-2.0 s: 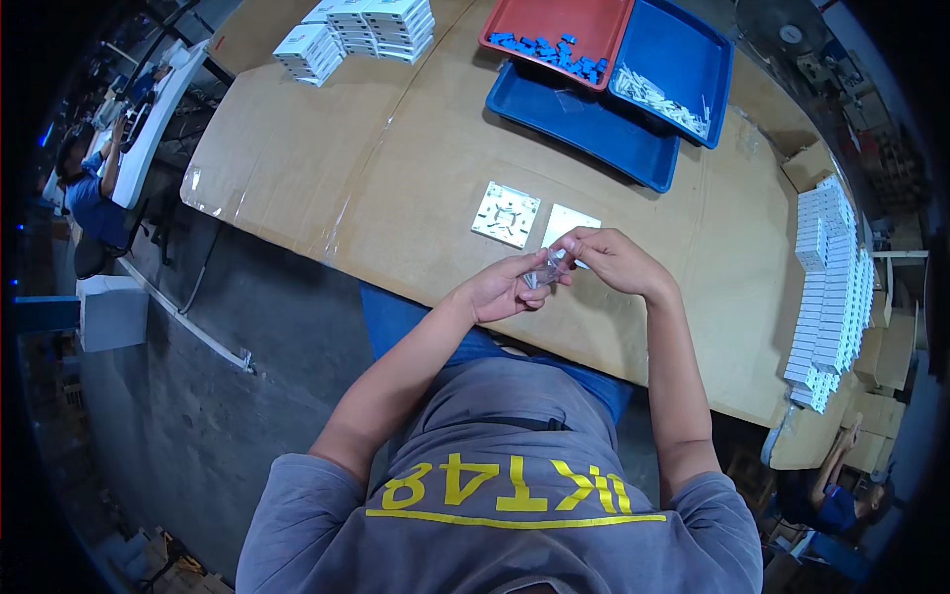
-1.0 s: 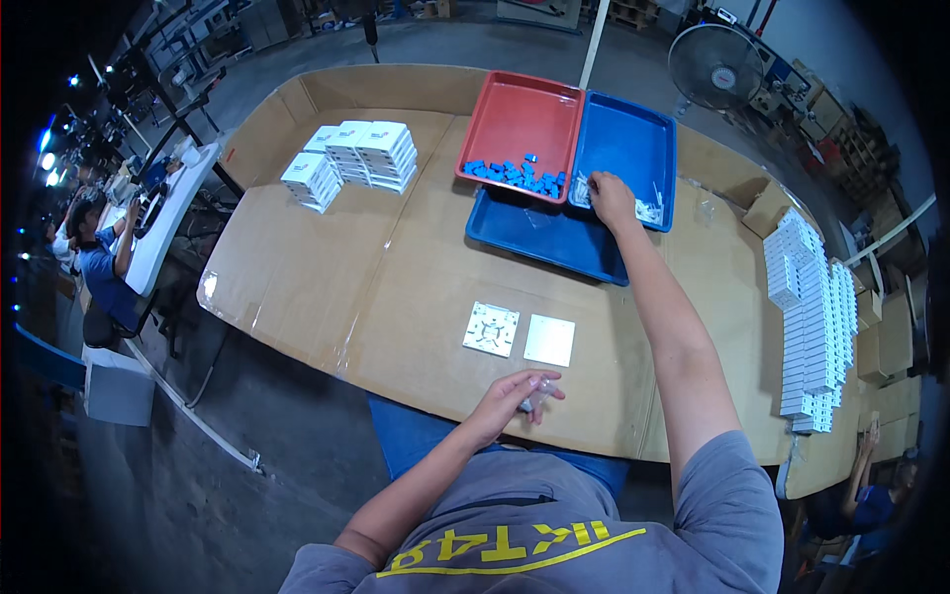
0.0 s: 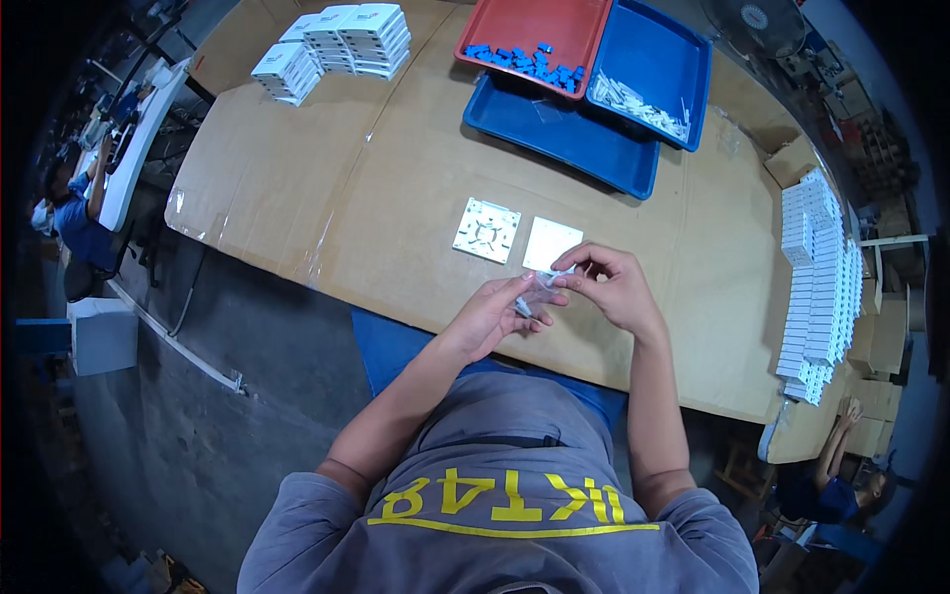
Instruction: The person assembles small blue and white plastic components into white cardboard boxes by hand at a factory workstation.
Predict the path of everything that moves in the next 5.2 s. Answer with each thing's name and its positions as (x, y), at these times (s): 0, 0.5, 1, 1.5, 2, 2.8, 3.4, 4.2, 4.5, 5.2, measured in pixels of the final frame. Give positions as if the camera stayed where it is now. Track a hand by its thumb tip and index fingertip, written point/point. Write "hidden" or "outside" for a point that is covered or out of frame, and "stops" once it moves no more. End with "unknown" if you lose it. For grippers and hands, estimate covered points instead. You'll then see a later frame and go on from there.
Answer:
small clear plastic bag: (533, 296) (529, 303) (532, 296) (527, 289) (529, 287) (538, 268) (544, 287) (529, 307) (514, 319) (493, 357)
small white plastic piece: hidden hidden hidden hidden hidden (609, 181) (558, 271) hidden hidden hidden
left hand: (526, 272)/(553, 284) (524, 273)/(552, 288) (524, 271)/(552, 281) (513, 262)/(547, 272) (516, 262)/(550, 271) (523, 243)/(558, 249) (534, 256)/(563, 271) (526, 300)/(542, 305) (502, 320)/(505, 309) (479, 347)/(485, 335)
right hand: (564, 278)/(563, 268) (545, 292)/(532, 293) (546, 266)/(529, 281) (619, 142)/(616, 139) (638, 94)/(636, 93) (626, 191)/(620, 183) (571, 276)/(566, 267) (549, 309)/(550, 297) (525, 330)/(533, 300) (514, 349)/(516, 340)

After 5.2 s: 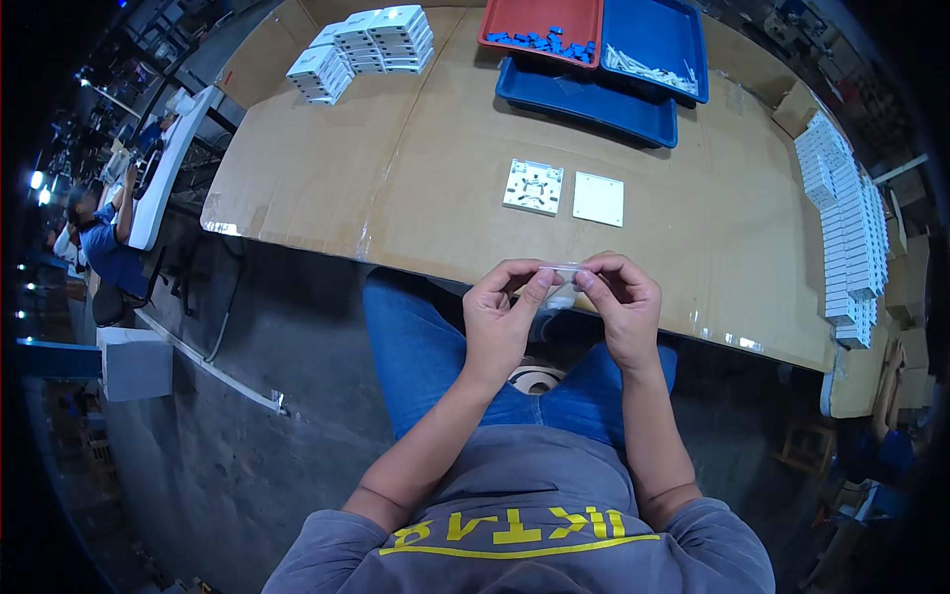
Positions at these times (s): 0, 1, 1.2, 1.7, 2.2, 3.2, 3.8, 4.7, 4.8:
small clear plastic bag: (561, 288) (574, 307) (569, 308) (567, 308) (565, 309) (577, 293) (553, 285) (552, 278) (551, 263)
left hand: (546, 275)/(550, 266) (568, 295)/(570, 283) (567, 296)/(569, 282) (565, 295)/(566, 287) (535, 278)/(561, 294) (556, 298)/(557, 292) (536, 289)/(539, 264) (536, 287)/(537, 272) (532, 272)/(531, 260)
right hand: (580, 278)/(581, 269) (582, 296)/(583, 286) (582, 294)/(581, 286) (577, 295)/(577, 289) (590, 299)/(589, 288) (571, 301)/(568, 273) (568, 288)/(567, 261) (569, 284)/(563, 266) (569, 269)/(564, 254)

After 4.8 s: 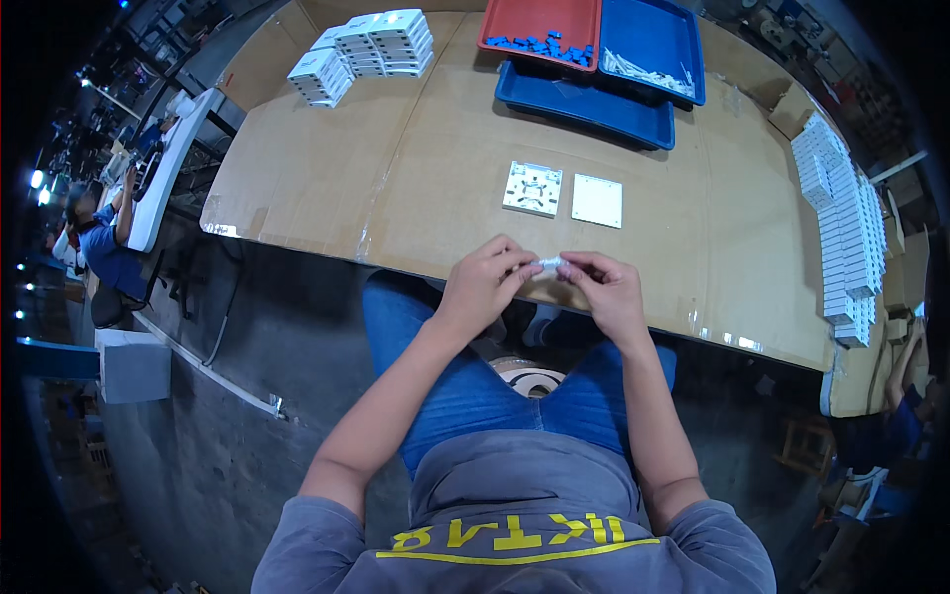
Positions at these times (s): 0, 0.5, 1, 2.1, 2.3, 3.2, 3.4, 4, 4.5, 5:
small clear plastic bag: (549, 266) (535, 194) stops
small blue plastic connector: hidden hidden hidden hidden hidden (528, 29) (561, 12) (595, 67) (549, 167) (541, 167)
left hand: (531, 274)/(530, 263) (525, 190)/(523, 182) (526, 190)/(523, 182) (525, 223)/(521, 203) (526, 222)/(522, 190) (529, 225)/(516, 174) (530, 225)/(518, 173) (535, 224)/(512, 174) stops
right hand: (567, 271)/(562, 257) (551, 191)/(553, 184) (552, 192)/(554, 187) (559, 201)/(559, 200) (560, 125)/(555, 125) (535, 24)/(531, 16) (572, 10)/(562, 1) (598, 81)/(595, 54) (553, 179)/(548, 162) (545, 176)/(537, 157)

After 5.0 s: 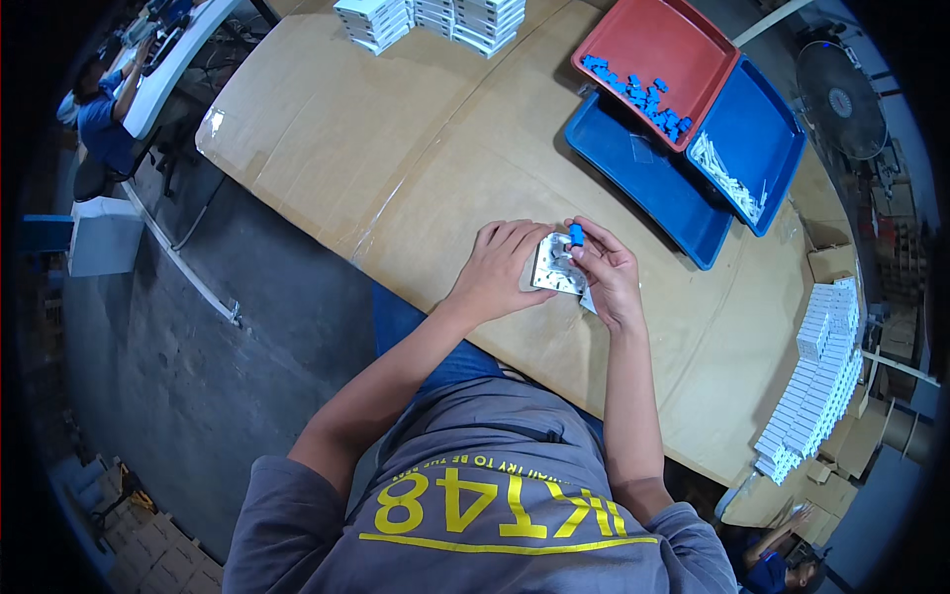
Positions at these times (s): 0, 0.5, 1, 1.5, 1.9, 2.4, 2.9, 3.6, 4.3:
small clear plastic bag: (561, 263) (559, 267) hidden hidden hidden (559, 255) (560, 255) (553, 283) (580, 328)
white square box base with moulded interior: (560, 264) (559, 264) (550, 263) (550, 262) (555, 258) (562, 254) (565, 253) (557, 288) (583, 333)
white square box lid: (597, 297) (597, 297) (597, 297) (597, 297) (597, 297) (611, 292) (621, 299) (620, 299) (686, 329)
small blue plastic connector: (576, 235) (574, 239) (553, 245) (550, 243) (553, 237) (557, 225) (557, 223) (571, 307) (594, 353)
left hand: (549, 291)/(551, 230) (549, 294)/(551, 226) (549, 295)/(550, 225) (547, 295)/(550, 226) (543, 288)/(551, 224) (549, 293)/(545, 223) (557, 288)/(548, 223) (530, 245)/(569, 246) (560, 283)/(606, 313)
right hand: (576, 250)/(577, 220) (572, 248)/(577, 229) (558, 255)/(559, 236) (555, 256)/(556, 238) (549, 267)/(554, 242) (605, 315)/(621, 286) (619, 312)/(625, 299) (593, 315)/(625, 283) (721, 323)/(686, 273)

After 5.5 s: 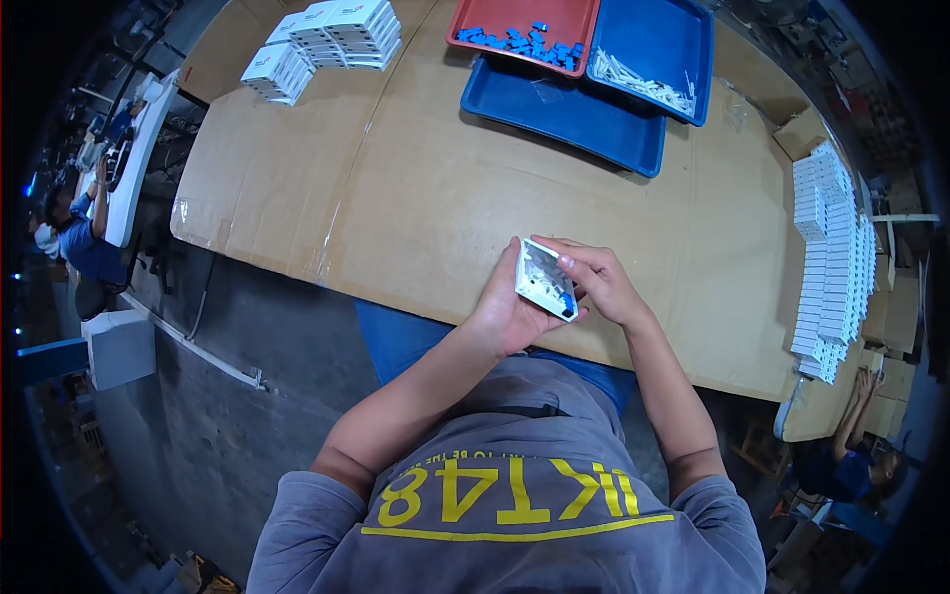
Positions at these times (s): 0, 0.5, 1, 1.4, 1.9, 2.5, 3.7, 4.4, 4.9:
white square box base with moulded interior: (545, 281) (544, 282) (538, 284) (524, 288) (517, 295) (512, 308) (510, 328) (567, 277) (563, 303)
white square box lid: (555, 264) (555, 265) (546, 269) (545, 289) (534, 298) (517, 309) (504, 345) (564, 291) (565, 315)
left hand: (517, 238)/(566, 247) (517, 241)/(562, 248) (510, 235)/(557, 243) (506, 240)/(552, 244) (499, 239)/(548, 246) (487, 251)/(541, 252) (499, 339)/(510, 310) (541, 285)/(538, 224) (543, 323)/(550, 286)
right hand: (557, 261)/(535, 244) (552, 253)/(533, 247) (547, 278)/(530, 244) (538, 325)/(530, 255) (524, 341)/(518, 266) (510, 361)/(502, 282) (536, 334)/(536, 308) (564, 283)/(582, 248) (567, 326)/(573, 288)

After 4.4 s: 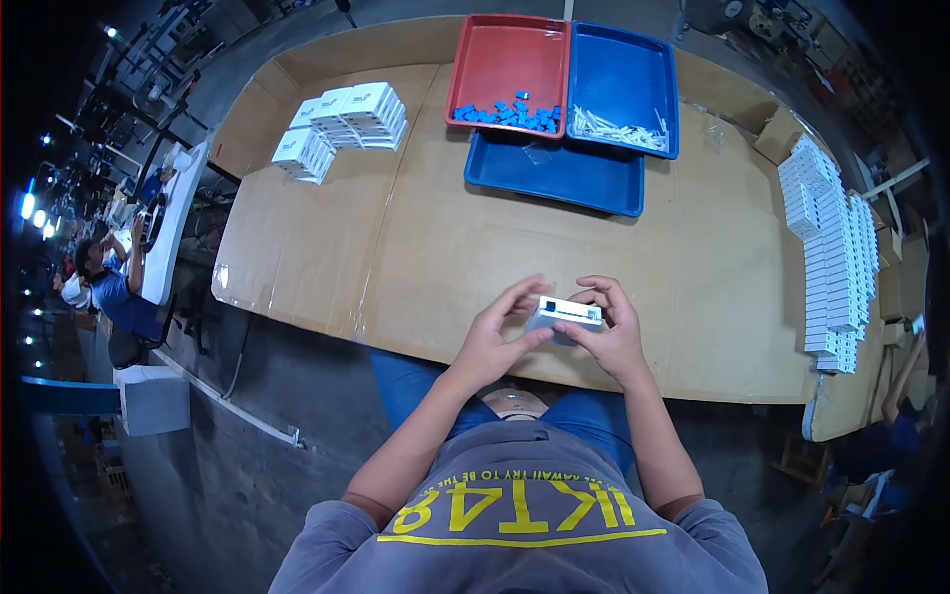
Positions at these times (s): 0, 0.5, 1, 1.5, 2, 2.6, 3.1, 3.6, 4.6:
white square box base with moulded interior: (566, 316) (563, 337) (555, 349) (538, 353) (535, 354) (537, 354) (541, 350) (526, 339) (521, 367)
white square box lid: (561, 327) (564, 347) (556, 358) (538, 362) (536, 363) (541, 367) (539, 361) (527, 347) (521, 368)
left hand: (543, 325)/(536, 275) (547, 356)/(550, 324) (541, 364)/(543, 338) (536, 374)/(536, 344) (539, 364)/(536, 337) (541, 362)/(531, 323) (531, 363)/(524, 347) (528, 356)/(527, 331) (518, 367)/(516, 357)
right hand: (564, 322)/(576, 290) (569, 357)/(571, 324) (562, 368)/(564, 334) (554, 364)/(559, 327) (546, 369)/(551, 348) (552, 357)/(553, 334) (548, 359)/(548, 341) (539, 357)/(541, 329) (536, 372)/(535, 360)

